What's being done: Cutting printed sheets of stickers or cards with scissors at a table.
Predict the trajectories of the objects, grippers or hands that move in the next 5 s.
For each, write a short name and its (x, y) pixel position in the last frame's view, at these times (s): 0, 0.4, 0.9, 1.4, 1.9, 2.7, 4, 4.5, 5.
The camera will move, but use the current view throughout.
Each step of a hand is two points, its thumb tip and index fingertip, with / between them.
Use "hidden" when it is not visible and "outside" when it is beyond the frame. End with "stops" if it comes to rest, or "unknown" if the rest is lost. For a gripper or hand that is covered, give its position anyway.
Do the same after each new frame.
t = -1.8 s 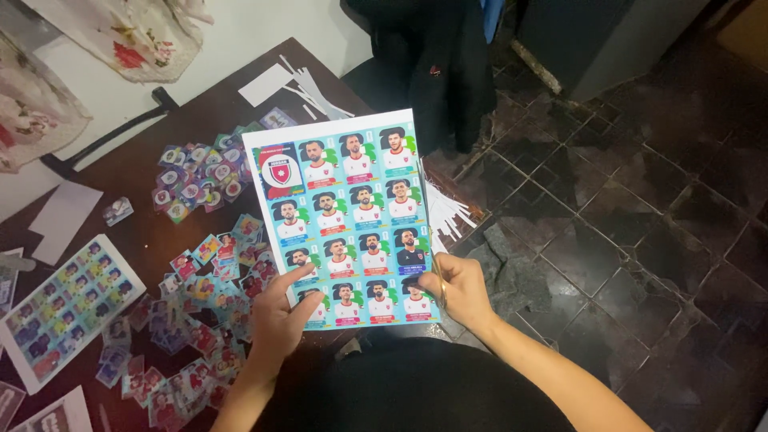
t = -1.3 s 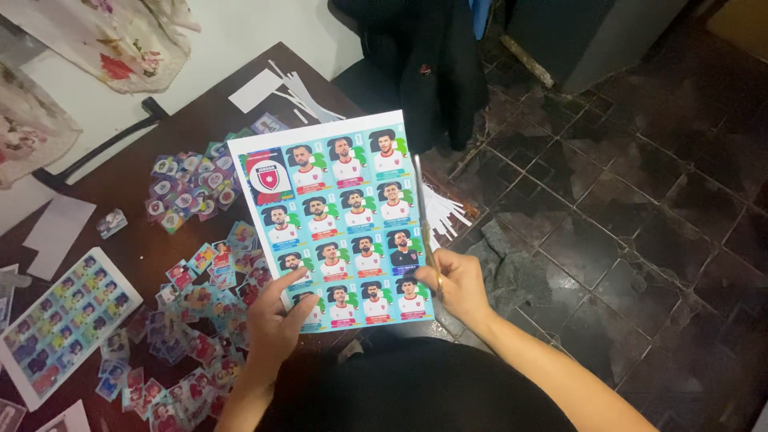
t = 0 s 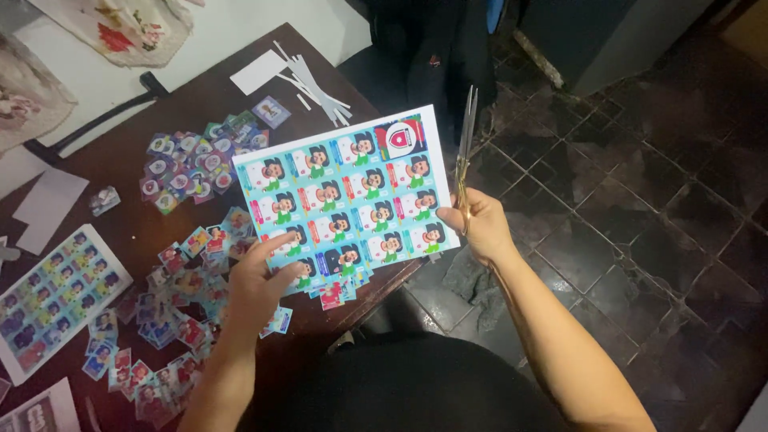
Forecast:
turquoise football sticker sheet: (348, 198) (308, 175) (316, 173) (318, 173) (316, 173) (317, 175) (318, 196) (340, 223) (336, 219)
gold-handled scissors: (463, 174) (460, 247) (452, 258) (454, 256) (454, 258) (453, 259) (440, 258) (442, 252) (444, 260)
left hand: (300, 267)/(294, 237) (273, 251)/(263, 224) (276, 254)/(265, 226) (276, 255)/(267, 226) (275, 254)/(266, 225) (273, 256)/(265, 228) (274, 266)/(267, 237) (290, 284)/(286, 256) (286, 281)/(281, 254)
right hand: (440, 213)/(442, 205) (459, 274)/(461, 275) (453, 295)/(452, 297) (454, 295)/(452, 297) (457, 299)/(455, 299) (461, 306)/(455, 301) (461, 301)/(453, 310) (447, 293)/(441, 298) (438, 294)/(447, 303)

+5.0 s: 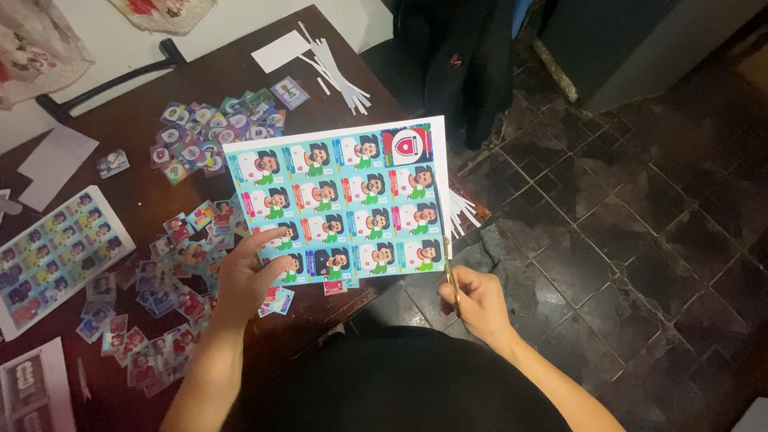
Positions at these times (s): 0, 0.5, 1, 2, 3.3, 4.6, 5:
turquoise football sticker sheet: (343, 204) (340, 207) (349, 226) (350, 235) (363, 159) (328, 144) (329, 144)
gold-handled scissors: (448, 254) (444, 260) (446, 242) (428, 231) (493, 118) (441, 265) (441, 266)
left hand: (288, 262)/(285, 235) (289, 264)/(286, 237) (292, 277)/(291, 251) (305, 278)/(304, 253) (325, 245)/(321, 207) (315, 229)/(306, 195) (315, 229)/(304, 195)
right hand: (439, 288)/(447, 298) (439, 283)/(440, 293) (439, 267)/(429, 262) (417, 245)/(422, 258) (450, 174)/(454, 169) (441, 311)/(439, 310) (442, 313)/(441, 311)

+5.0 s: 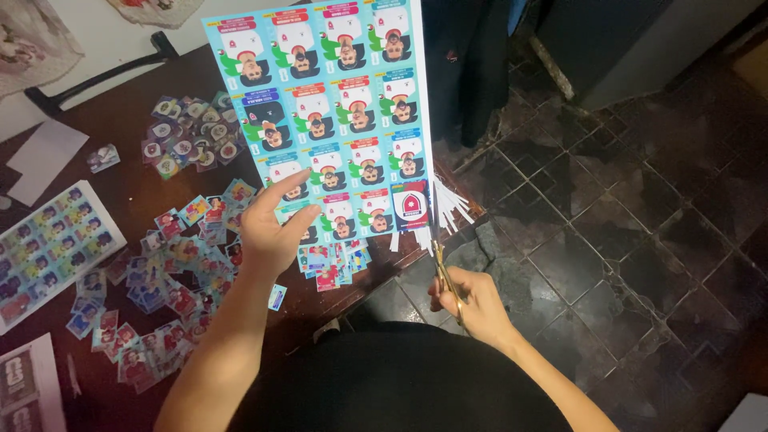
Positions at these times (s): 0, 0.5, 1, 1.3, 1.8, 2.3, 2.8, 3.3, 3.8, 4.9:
turquoise football sticker sheet: (330, 124) (328, 124) (323, 121) (322, 124) (333, 147) (341, 164) (343, 161) (340, 161) (363, 191) (373, 204)
gold-handled scissors: (438, 250) (437, 249) (437, 251) (435, 252) (433, 247) (432, 245) (440, 251) (438, 250) (443, 235) (448, 230)
left hand: (315, 208)/(305, 174) (313, 207)/(304, 174) (311, 208)/(299, 174) (311, 210)/(300, 177) (313, 223)/(307, 187) (318, 233)/(314, 199) (325, 236)/(319, 205) (325, 236)/(318, 204) (330, 256)/(329, 225) (334, 264)/(335, 232)
right hand: (439, 295)/(437, 294) (437, 295)/(437, 296) (433, 293)/(438, 298) (432, 294)/(438, 300) (456, 296)/(440, 300) (442, 286)/(435, 292) (431, 284)/(434, 289) (430, 281)/(433, 287) (438, 268)/(427, 263) (439, 255)/(432, 258)

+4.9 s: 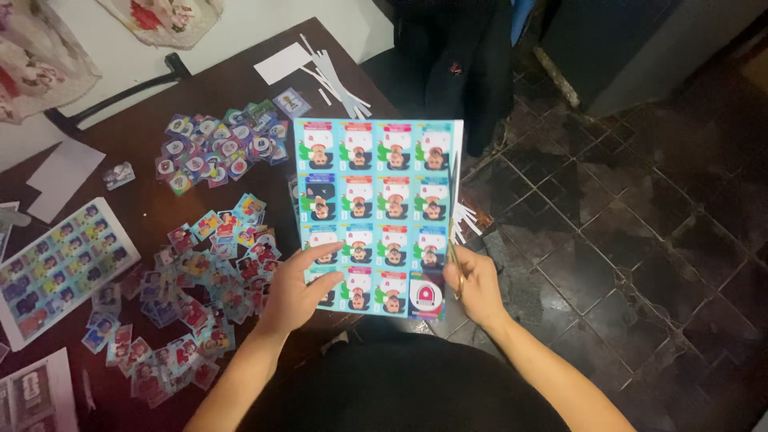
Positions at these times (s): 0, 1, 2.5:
turquoise football sticker sheet: (377, 217) (377, 225) (329, 192)
gold-handled scissors: (452, 240) (453, 232) (431, 179)
left hand: (340, 277)/(340, 246) (341, 280)/(343, 252) (274, 258)/(260, 235)
right hand: (445, 267)/(437, 268) (440, 253)/(440, 260) (423, 216)/(426, 211)

